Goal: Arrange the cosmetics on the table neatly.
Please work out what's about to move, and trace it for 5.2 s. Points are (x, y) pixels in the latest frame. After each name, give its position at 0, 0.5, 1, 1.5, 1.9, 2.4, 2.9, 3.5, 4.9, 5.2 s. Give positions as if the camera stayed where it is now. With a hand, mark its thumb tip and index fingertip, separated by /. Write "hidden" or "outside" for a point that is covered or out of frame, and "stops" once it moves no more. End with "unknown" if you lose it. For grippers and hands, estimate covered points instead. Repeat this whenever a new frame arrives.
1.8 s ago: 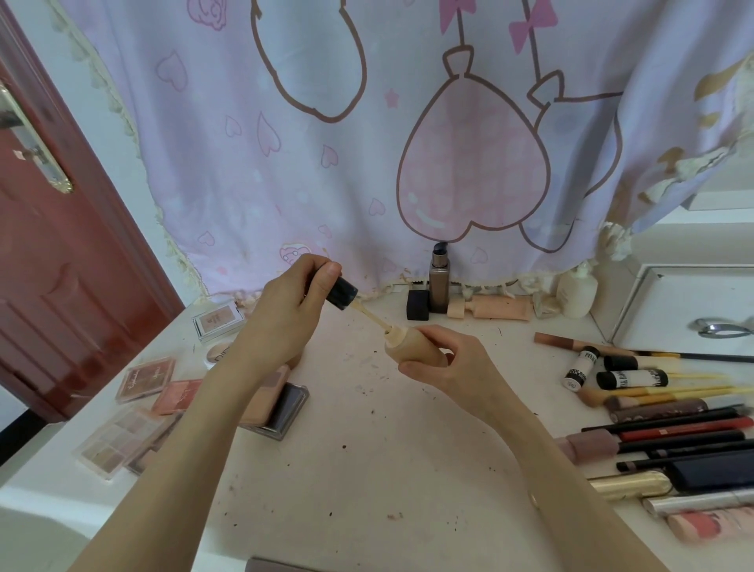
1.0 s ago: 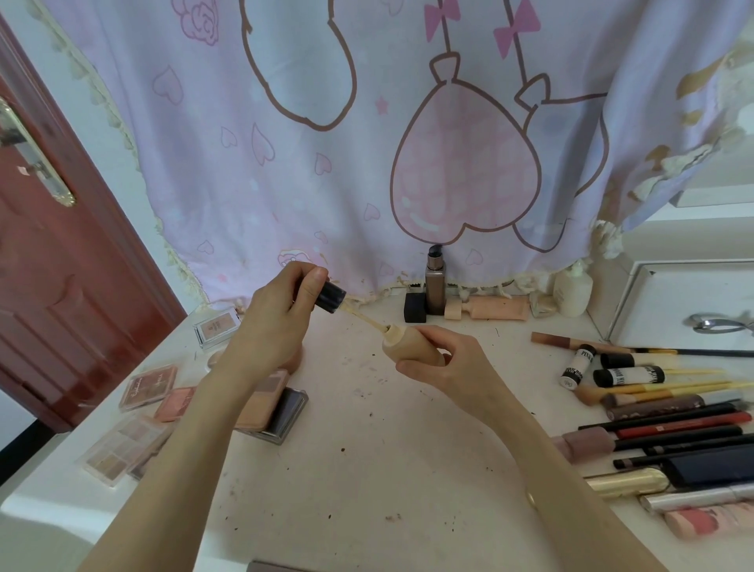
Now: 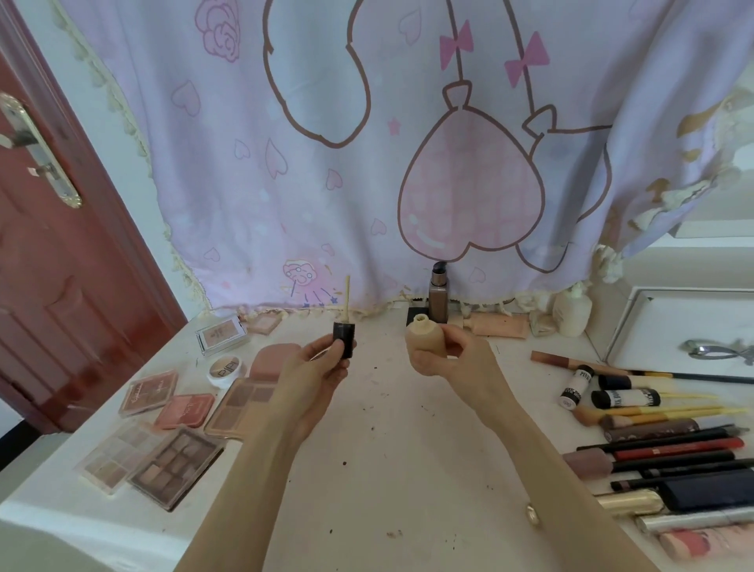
beige foundation bottle: (424, 341) (383, 314) (378, 310) (378, 304) (382, 304) stops
black cap with applicator wand: (344, 336) (345, 335) (354, 325) (363, 319) (368, 319) (371, 319) (366, 316) stops
silver square mirror compact: (220, 334) (220, 334) (220, 334) (220, 334) (220, 334) (220, 334) (220, 334) (227, 330) (305, 309) (302, 312)
left hand: (341, 343)/(348, 336) (351, 344)/(343, 329) (350, 330)/(345, 322) (359, 323)/(358, 314) (363, 322)/(364, 310) (366, 326)/(357, 312) (298, 351)/(306, 335) (223, 341)/(219, 321) (288, 311)/(288, 278) (317, 343)/(299, 289)
right hand: (412, 352)/(417, 328) (373, 328)/(381, 326) (379, 318)/(390, 303) (382, 310)/(395, 305) (389, 312)/(397, 311) (391, 317)/(400, 314) (344, 375)/(346, 354) (308, 366)/(305, 339) (327, 318)/(319, 322) (324, 316)/(332, 326)

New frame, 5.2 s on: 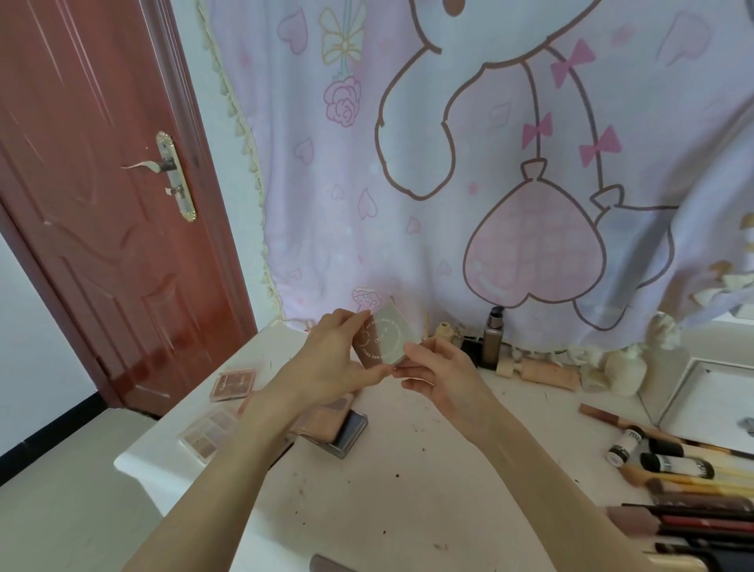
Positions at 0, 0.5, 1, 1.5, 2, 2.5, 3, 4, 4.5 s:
silver square mirror compact: (382, 337) (387, 337) (393, 361) (374, 356) (372, 344) (356, 347) (329, 334) (290, 320) (287, 324)
left hand: (392, 365)/(380, 317) (399, 365)/(401, 303) (390, 376)/(406, 331) (369, 348)/(365, 362) (375, 362)/(385, 337) (341, 348)/(366, 324) (324, 292)/(334, 278) (293, 342)/(268, 313) (292, 347)/(265, 320)
right hand: (401, 344)/(406, 353) (407, 325)/(381, 326) (387, 363)/(386, 335) (386, 356)/(397, 335) (386, 323)/(358, 335) (368, 325)/(341, 331) (339, 336)/(320, 336) (301, 312)/(295, 312) (304, 315)/(305, 320)

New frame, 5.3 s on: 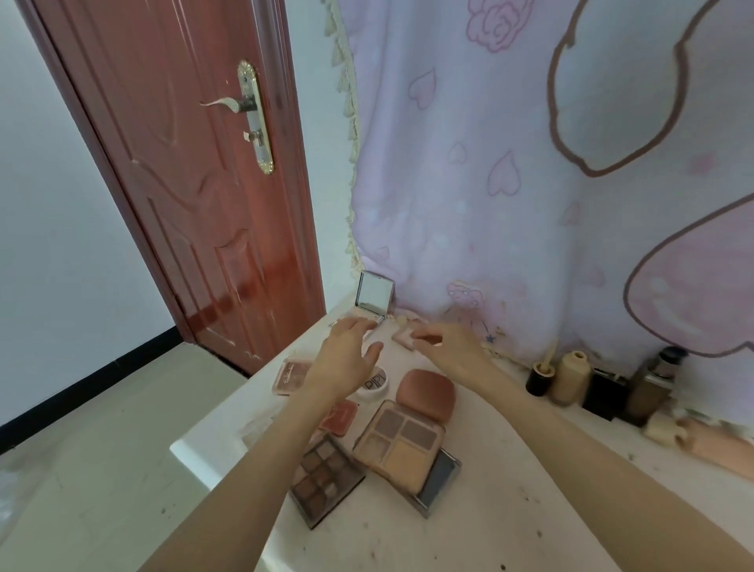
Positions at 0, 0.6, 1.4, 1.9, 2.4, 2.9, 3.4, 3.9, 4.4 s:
rounded pink cushion compact: (426, 394) (465, 417) (500, 449) (511, 450) (521, 453) (516, 442) (530, 445) (532, 425) (439, 330)
left hand: (379, 339)/(375, 317) (426, 443)/(427, 410) (497, 458)/(498, 423) (512, 459)/(519, 436) (504, 460)/(516, 434) (511, 424)/(530, 406) (535, 418)/(555, 401) (565, 476)/(493, 372) (453, 378)/(410, 298)
right hand: (414, 339)/(407, 333) (459, 437)/(465, 389) (531, 447)/(490, 449) (532, 441)/(498, 449) (534, 459)/(511, 443) (526, 447)/(517, 422) (556, 427)/(548, 414) (558, 412)/(562, 411) (455, 305)/(451, 315)

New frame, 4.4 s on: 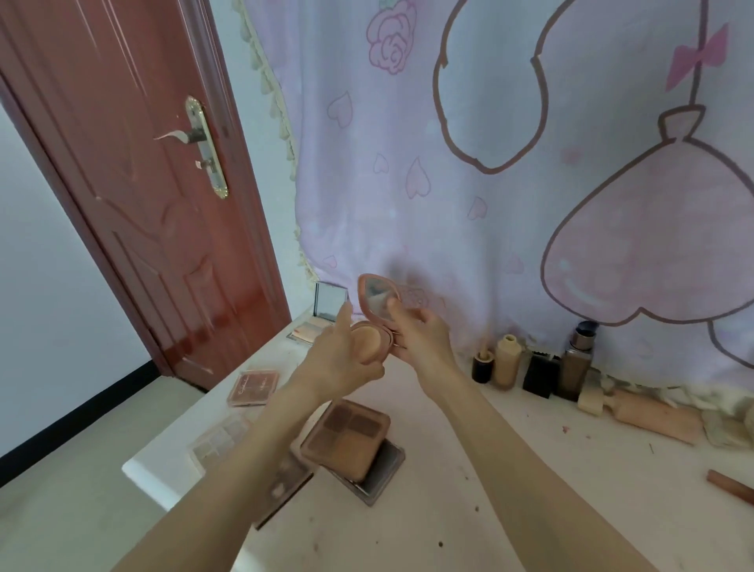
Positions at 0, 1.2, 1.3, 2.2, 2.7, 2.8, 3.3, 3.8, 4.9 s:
rounded pink cushion compact: (375, 324) (363, 324) stops
pink four-pan contour palette: (345, 439) (345, 439) (345, 439) (363, 420) (371, 417) (384, 414) (463, 423) (474, 431) (448, 424)
small square blush compact: (376, 352) (376, 352) (376, 352) (376, 352) (376, 352) (376, 352) (376, 352) (376, 352) (394, 353)
left hand: (387, 365)/(347, 298) (370, 343)/(343, 321) (369, 343)/(340, 317) (387, 432)/(352, 377) (389, 442)/(359, 384) (407, 442)/(380, 385) (492, 476)/(470, 396) (491, 487)/(502, 389) (461, 345)/(476, 337)
right hand: (385, 299)/(387, 311) (383, 308)/(378, 311) (384, 307)/(379, 310) (422, 426)/(423, 394) (430, 444)/(432, 408) (434, 437)/(429, 415) (496, 419)/(448, 410) (507, 408)/(456, 395) (473, 394)/(460, 403)

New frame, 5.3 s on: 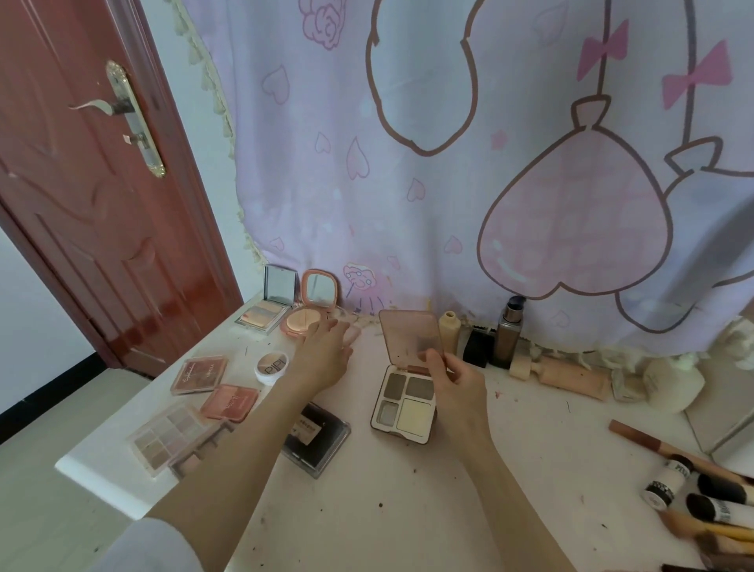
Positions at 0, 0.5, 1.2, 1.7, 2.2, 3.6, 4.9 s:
pink four-pan contour palette: (408, 377) (401, 327) (350, 311) stops
small square blush compact: (350, 335) (388, 360) (445, 398) stops
dark rectangular powder compact: (315, 438) (315, 438) (315, 438) (315, 438) (315, 438) (309, 451) (360, 415)
left hand: (349, 344)/(348, 320) (362, 367)/(378, 355) (353, 381)/(358, 372) (354, 379)/(361, 363) (344, 377)/(352, 357) (320, 481)/(343, 397) (367, 395)/(367, 355)
right hand: (429, 349)/(415, 356) (426, 302)/(414, 325) (371, 304)/(378, 288) (377, 304)/(374, 303) (370, 306)/(375, 311) (415, 407)/(416, 372) (398, 374)/(398, 352)

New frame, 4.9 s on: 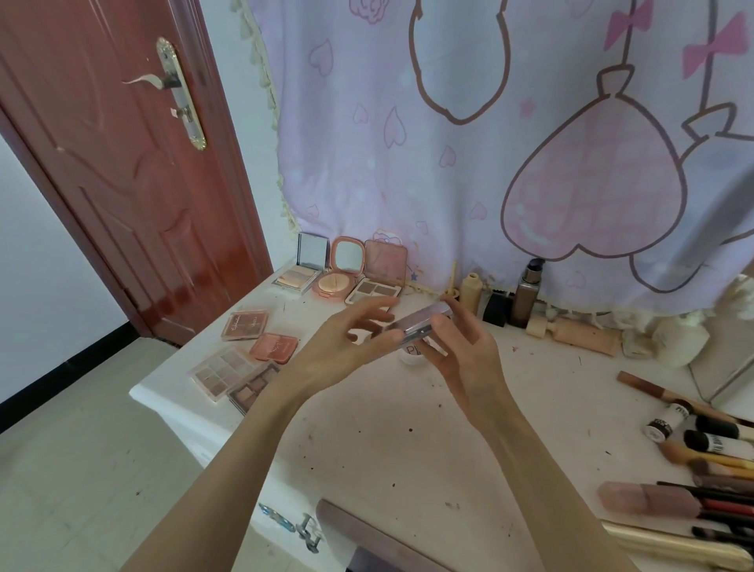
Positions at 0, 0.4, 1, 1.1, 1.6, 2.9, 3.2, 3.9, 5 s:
dark rectangular powder compact: (410, 324) (392, 332) (364, 330) (361, 322) (316, 288) (270, 294) (274, 292) (271, 290) (268, 293)
coral pink blush palette: (273, 347) (273, 347) (273, 347) (273, 347) (273, 347) (273, 347) (273, 347) (273, 347) (332, 348)
left hand: (404, 329)/(402, 299) (389, 326)/(407, 317) (372, 300)/(378, 300) (367, 287)/(361, 271) (331, 302)/(274, 276) (320, 348)/(283, 322) (319, 344)/(285, 316) (320, 338)/(288, 319) (322, 368)/(323, 334)
right hand: (431, 314)/(428, 300) (408, 329)/(411, 312) (388, 303)/(390, 304) (386, 294)/(387, 299) (336, 274)/(341, 279) (301, 281)/(300, 294) (307, 283)/(304, 294) (307, 283)/(311, 300) (353, 351)/(349, 337)

